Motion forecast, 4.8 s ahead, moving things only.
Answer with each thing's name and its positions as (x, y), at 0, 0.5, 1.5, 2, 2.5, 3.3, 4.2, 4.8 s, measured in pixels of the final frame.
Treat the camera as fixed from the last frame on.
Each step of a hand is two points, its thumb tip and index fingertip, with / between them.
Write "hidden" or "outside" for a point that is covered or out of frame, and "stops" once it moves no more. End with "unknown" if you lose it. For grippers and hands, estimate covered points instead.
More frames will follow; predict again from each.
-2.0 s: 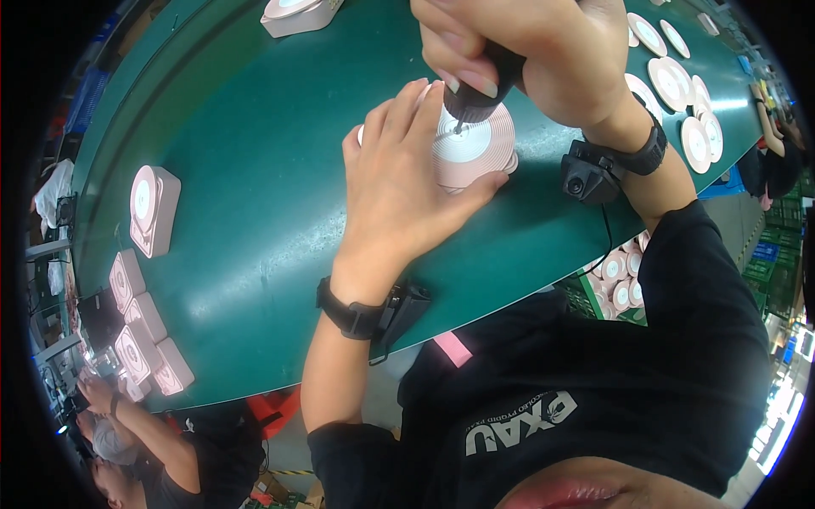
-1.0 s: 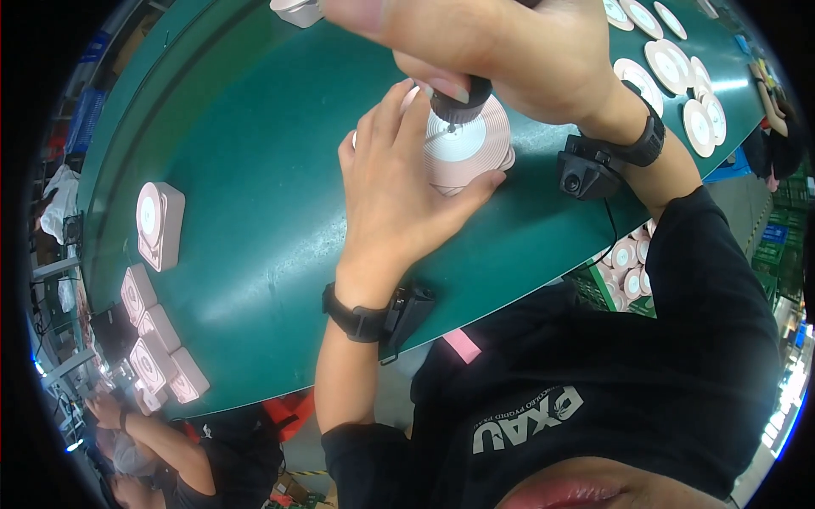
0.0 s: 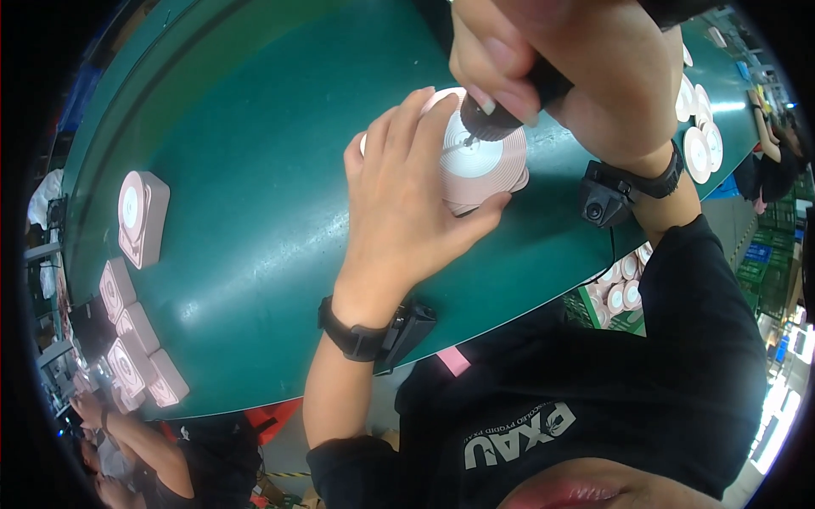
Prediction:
black electric screwdriver: (525, 92) (530, 82) (726, 38) hidden hidden hidden (533, 100) (565, 92)
pink mini record player with disc: (461, 153) (449, 162) (476, 152) (495, 156) outside outside outside hidden
pink mini record player with disc: (143, 218) (143, 218) (143, 218) (143, 218) (148, 195) (462, 152) (453, 152) (470, 144)
left hand: (484, 201)/(453, 106) (490, 194)/(457, 101) (496, 183)/(487, 96) (485, 177)/(490, 95) (157, 179)/(123, 178) (467, 189)/(419, 98) (486, 193)/(437, 97) (502, 188)/(453, 92)

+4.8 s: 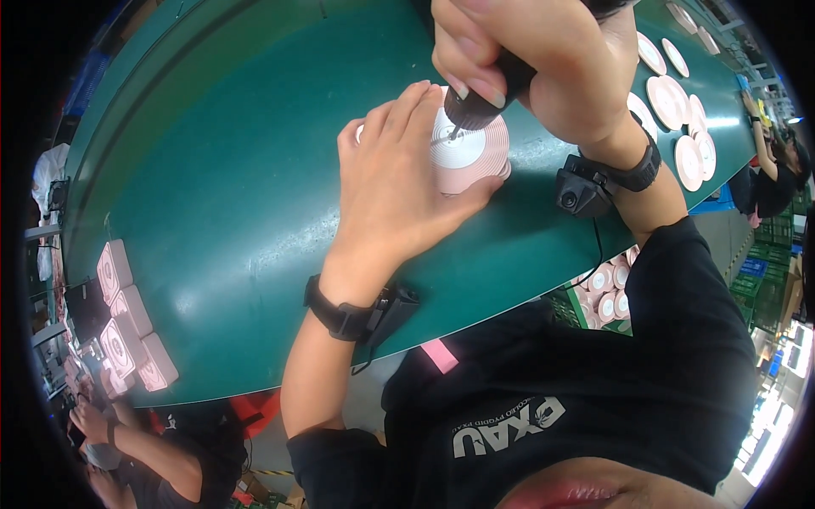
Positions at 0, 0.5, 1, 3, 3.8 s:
black electric screwdriver: (494, 87) (486, 86) (572, 27) (390, 326) (390, 326)
pink mini record player with disc: (448, 144) (439, 149) (360, 126) outside outside
pink record player base: hidden hidden hidden (131, 314) (144, 297)
pink disc with white center: hidden hidden hidden (655, 180) (403, 406)
left hand: (479, 186)/(436, 97) (461, 195)/(428, 103) (366, 178)/(323, 87) (135, 285)/(109, 290) (182, 226)/(139, 211)
right hand: (451, 57)/outside outside outside (710, 175)/(658, 136) (436, 367)/(444, 345)

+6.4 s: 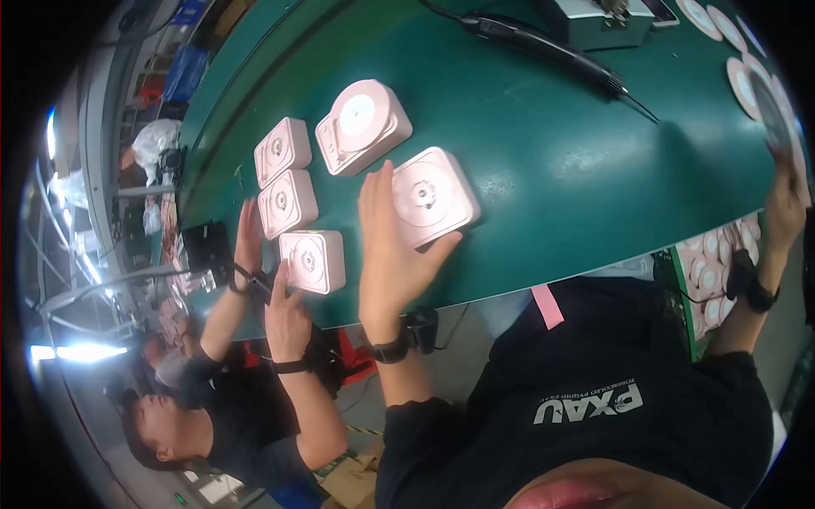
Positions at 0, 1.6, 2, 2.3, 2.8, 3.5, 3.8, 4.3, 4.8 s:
pink record player base: (430, 197) (514, 200) (557, 157) (535, 138) (530, 144) stops
pink record player base: (313, 261) (313, 261) (313, 261) (313, 261) (322, 273) (423, 261) (431, 251) (439, 255) (431, 258)
pink disc with white center: hidden (519, 185) (562, 141) (551, 123) stops
pink disc with white center: hidden (744, 91) (738, 91) (727, 84) (704, 76) (426, 260) (424, 248) (434, 251) (427, 253)
left hand: (454, 240)/(394, 164) (520, 241)/(461, 156) (558, 199)/(534, 121) (520, 176)/(479, 109) (290, 256)/(276, 254) (390, 272)/(382, 225) (387, 275)/(377, 229) (381, 268)/(372, 232) (384, 264)/(373, 234)

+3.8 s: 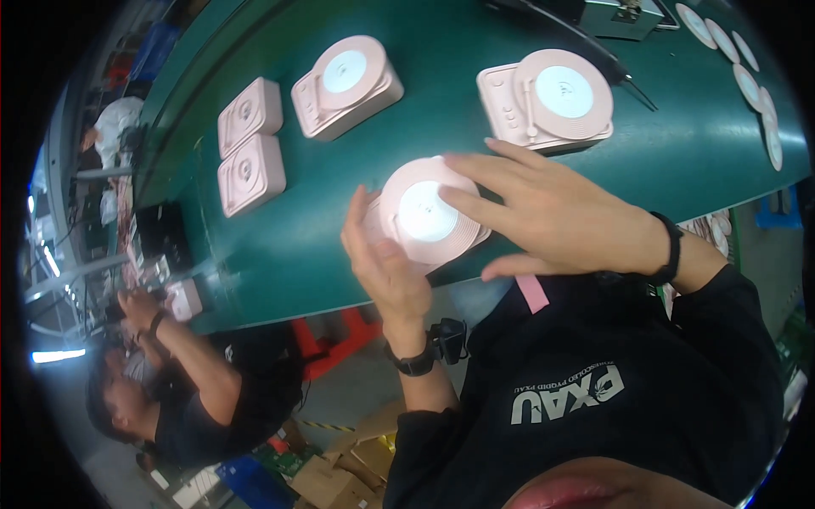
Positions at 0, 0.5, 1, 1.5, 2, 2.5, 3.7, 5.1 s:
pink record player base: (423, 219) (432, 223) (423, 226) (424, 224) (427, 221) (413, 238) stops
pink record player base: (251, 174) (251, 174) (251, 174) (251, 174) (251, 174) (242, 184) (277, 251) (277, 251)
pink record player base: (250, 115) (250, 115) (250, 115) (250, 115) (250, 115) (250, 115) (250, 115) (256, 150)
pink disc with white center: (428, 211) (430, 217) (422, 220) (422, 219) (435, 210) (422, 229) stops
pink disc with white center: hidden hidden hidden hidden hidden hidden (654, 8) (253, 136)
left hand: (374, 245)/(359, 193) (365, 237)/(353, 197) (369, 233)/(353, 199) (371, 237)/(351, 203) (391, 230)/(360, 192) (228, 159)/(210, 148) (268, 191)/(216, 170) (268, 156)/(238, 121)
right hand: (497, 255)/(458, 190) (692, 72)/(691, 59) (675, 69)/(669, 60) (679, 67)/(672, 60) (687, 80)/(685, 72) unknown

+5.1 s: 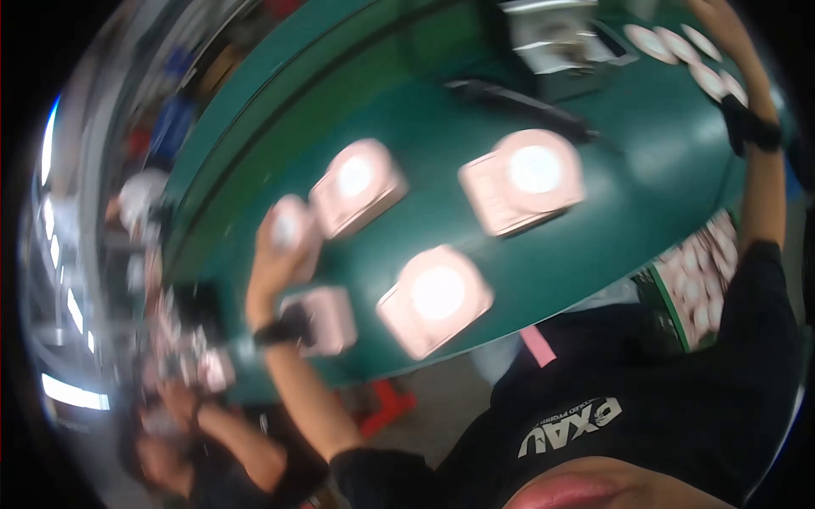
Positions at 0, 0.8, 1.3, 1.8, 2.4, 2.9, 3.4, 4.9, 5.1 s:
black electric screwdriver: (522, 106) (522, 106) (522, 106) (522, 106) (522, 106) (522, 106) (487, 94) hidden hidden
pink record player base: (321, 319) (321, 319) (326, 325) (344, 338) (350, 341) (350, 330) stops
pink disc with white center: hidden hidden hidden (353, 260) (343, 336) (342, 325) stops
left hand: (302, 243)/(271, 211) (286, 278)/(258, 263) (315, 326)/(300, 303) (371, 340)/(312, 329) (389, 330)/(316, 335) (385, 336)/(332, 316) (382, 336)/(343, 318) (359, 331)/(300, 301) (318, 283)/(270, 259)

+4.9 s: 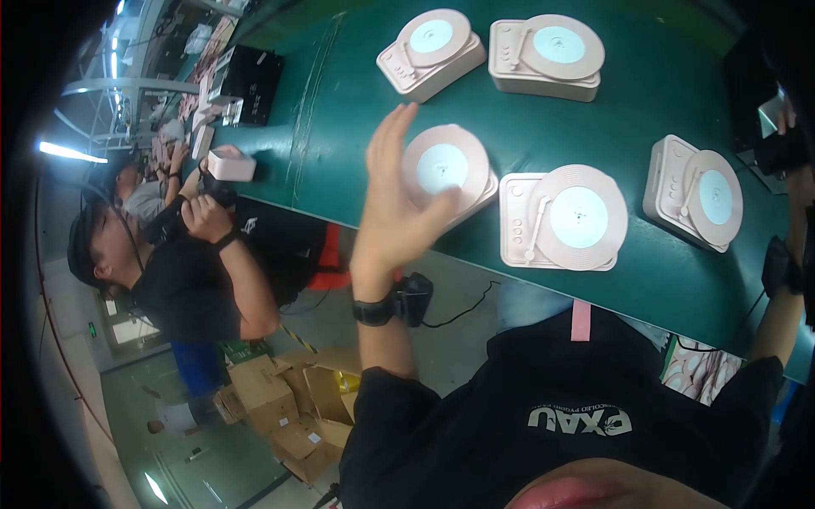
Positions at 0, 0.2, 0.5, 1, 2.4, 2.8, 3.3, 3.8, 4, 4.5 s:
pink record player base: (544, 60) (544, 60) (544, 60) (544, 53) (698, 87) stops
pink record player base: (691, 193) (691, 193) (691, 193) (691, 193) (708, 178) (726, 203) stops
pink record player base: (430, 57) (430, 57) (438, 52) (637, 43) stops
pink disc with white center: (559, 45) (559, 45) (559, 45) (544, 41) (667, 62) stops
pink disc with white center: (714, 197) (714, 197) (714, 197) (714, 197) (728, 174) (743, 202) stops
pink disc with white center: (432, 37) (432, 37) (437, 33) (675, 30) stops
left hand: (458, 185)/(412, 110) (448, 105)/(404, 48) (439, 65)/(423, 21) (514, 89)/(532, 21) (682, 196)/(714, 125) (705, 233)/(737, 162) (712, 228)/(734, 154) (716, 222)/(739, 163) (714, 226)/(735, 161) (713, 230)/(733, 157)

